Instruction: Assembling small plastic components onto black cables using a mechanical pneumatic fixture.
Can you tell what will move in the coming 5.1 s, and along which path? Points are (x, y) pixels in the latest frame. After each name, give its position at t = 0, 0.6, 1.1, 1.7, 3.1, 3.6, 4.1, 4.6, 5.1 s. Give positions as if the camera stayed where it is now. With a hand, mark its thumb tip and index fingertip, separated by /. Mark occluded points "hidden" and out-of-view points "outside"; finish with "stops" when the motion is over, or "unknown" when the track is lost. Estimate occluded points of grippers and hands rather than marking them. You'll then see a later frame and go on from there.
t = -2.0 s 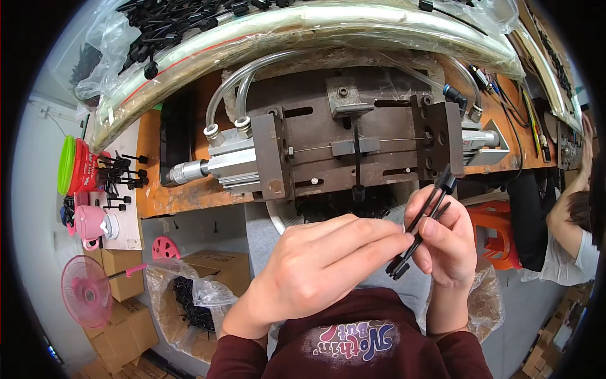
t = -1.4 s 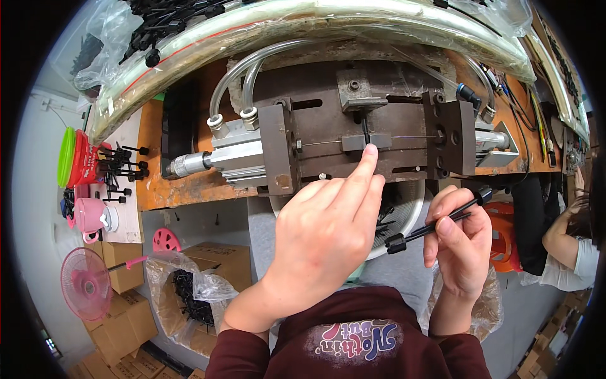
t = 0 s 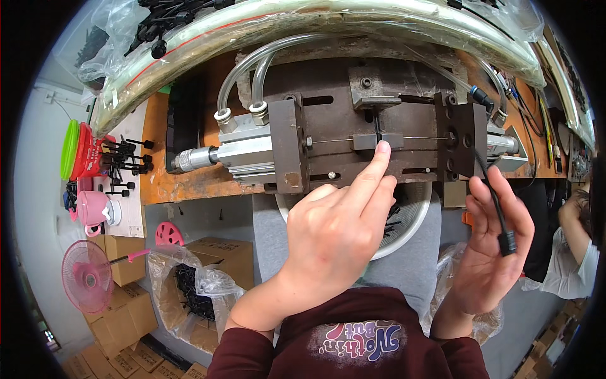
black plastic stem with cap: (379, 138) (364, 185) (365, 227) (395, 255) hidden hidden hidden hidden hidden
black plastic stem with cap: (493, 197) (382, 150) (379, 139) hidden hidden hidden hidden hidden hidden
black plastic stem with cap: hidden hidden hidden hidden (130, 170) (275, 255) (399, 273) stops
left hand: (382, 204)/(383, 184) (364, 246)/(361, 221) (356, 287)/(352, 266) (388, 314)/(392, 307) (133, 165)/(127, 163) (285, 274)/(279, 200) (376, 313)/(384, 297) (376, 312)/(380, 298) (375, 311)/(380, 295)
right hand: (508, 260)/(504, 189) (398, 211)/(395, 193) (391, 203)/(388, 184) (465, 161)/(442, 159) (419, 220)/(414, 202) (408, 213)/(397, 209) (435, 214)/(417, 220) (427, 232)/(414, 233) (416, 236)/(404, 239)

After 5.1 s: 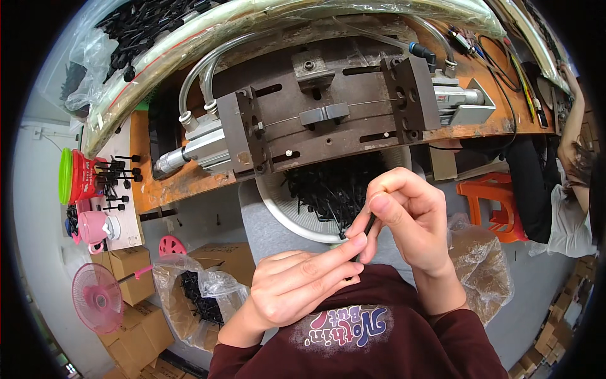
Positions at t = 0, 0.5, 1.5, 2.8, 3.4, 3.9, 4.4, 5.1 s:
black plastic stem with cap: (365, 235) (328, 135) (325, 111) hidden hidden hidden hidden hidden
bunch of black capped stems: hidden hidden hidden hidden outside outside outside (376, 116)
left hand: (355, 282)/(353, 264) (344, 199)/(339, 176) (339, 173)/(337, 153) outside unknown
right hand: (375, 196)/(364, 202) (370, 198)/(363, 186) (367, 220)/(361, 212) outside outside outside outside (332, 128)/(339, 136)

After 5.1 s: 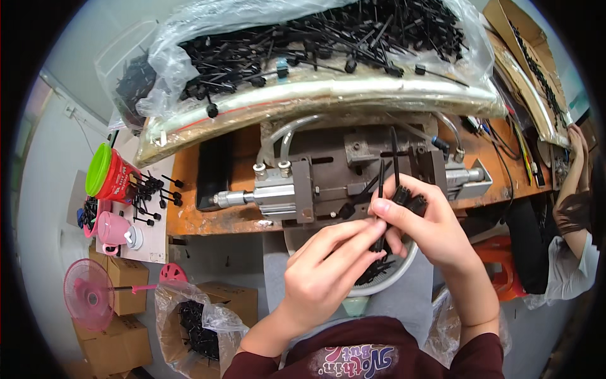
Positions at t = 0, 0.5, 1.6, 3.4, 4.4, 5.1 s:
bunch of black capped stems: (403, 195) (436, 232) (421, 258) (406, 275) hidden hidden
black plastic stem with cap: (381, 204) (362, 193) hidden hidden hidden hidden
black plastic stem with cap: hidden hidden (377, 223) (358, 308) (381, 266) (337, 299)
black plastic stem with cap: hidden hidden hidden (375, 224) (363, 189) hidden
black plastic stem with cap: hidden hidden hidden hidden (411, 217) (365, 199)
left hand: (371, 254)/(375, 225) (365, 241)/(366, 224) (374, 262)/(382, 234) (376, 268)/(383, 240) (362, 239)/(364, 223) (337, 296)/(341, 284)
right hand: (375, 201)/(376, 207) (415, 238)/(415, 228) (404, 231)/(407, 214) (393, 229)/(393, 210) (419, 233)/(426, 209) (368, 229)/(365, 213)

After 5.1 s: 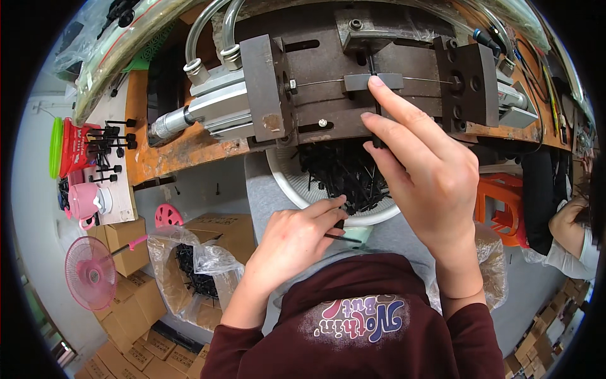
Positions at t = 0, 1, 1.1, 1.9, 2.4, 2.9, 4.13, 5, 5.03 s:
black plastic stem with cap: (336, 237) (314, 185) (315, 183) (324, 207) (309, 213) (285, 211) (293, 219) (298, 222) (298, 222)
black plastic stem with cap: (377, 102) (401, 183) (400, 184) (393, 188) (380, 225) (374, 258) (366, 256) stops
left hand: (336, 233)/(341, 217) (316, 189)/(315, 176) (316, 186)/(314, 174) (345, 207)/(340, 186) (347, 209)/(357, 204) (321, 198)/(335, 200) (340, 207)/(348, 211) (344, 213)/(351, 217) (344, 213)/(351, 218)
right hand: (381, 147)/(377, 123) (406, 213)/(406, 195) (410, 200)/(410, 183) (413, 197)/(412, 186) (396, 245)/(398, 233) (384, 285)/(386, 270) (376, 289)/(380, 273) stops

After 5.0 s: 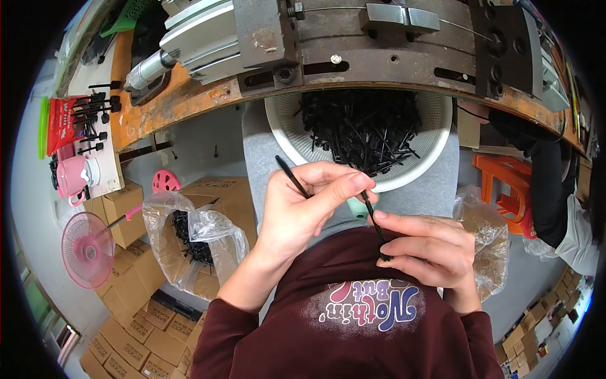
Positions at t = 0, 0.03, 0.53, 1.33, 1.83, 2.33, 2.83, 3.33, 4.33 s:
black plastic stem with cap: (298, 185) (298, 185) (300, 191) (301, 173) (329, 161) (345, 177) (362, 193) (418, 174) hidden
black plastic stem with cap: (376, 226) (376, 227) (375, 228) (393, 188) (408, 32) (404, 28) (405, 71) hidden hidden
left hand: (354, 176)/(362, 182) (355, 177)/(363, 183) (361, 183)/(367, 188) (348, 171)/(349, 144) (322, 192)/(339, 142) (340, 189)/(356, 186) (353, 213)/(369, 203) (409, 208)/(406, 205) unknown
right hand: (383, 266)/(390, 249) (382, 266)/(390, 248) (380, 268)/(390, 251) (394, 232)/(402, 213) (407, 104)/(417, 80) (414, 103)/(418, 79) (409, 174)/(422, 136) (469, 123)/(460, 118) (524, 168)/(525, 142)

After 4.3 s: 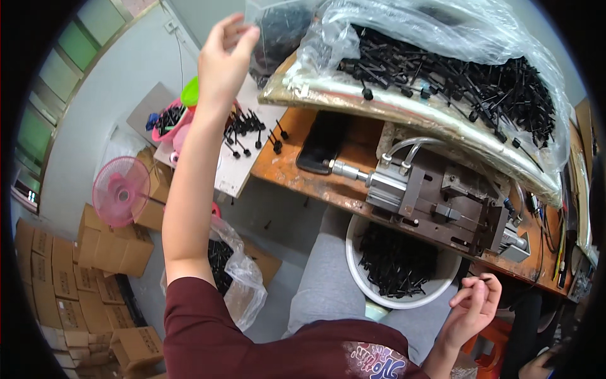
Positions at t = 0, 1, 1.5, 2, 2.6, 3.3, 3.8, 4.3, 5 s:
black plastic stem with cap: (273, 144) (263, 149) (381, 246) (415, 297) (415, 297) (413, 301) (421, 293) (433, 254) (440, 212)
left hand: (247, 27)/(240, 22) (276, 153)/(264, 152) (372, 272)/(379, 251) (397, 320)/(410, 305) (398, 317)/(408, 305) (397, 319)/(410, 306) (400, 316)/(415, 304) (416, 284)/(429, 269) (428, 250)/(436, 236)
right hand: (481, 284)/(484, 272) (455, 284)/(459, 271) (438, 268)/(433, 261) (456, 260)/(443, 262) (445, 267)/(436, 268) (441, 272)/(434, 272) (447, 271)/(440, 271) (440, 272)/(435, 262) (523, 195)/(526, 186)

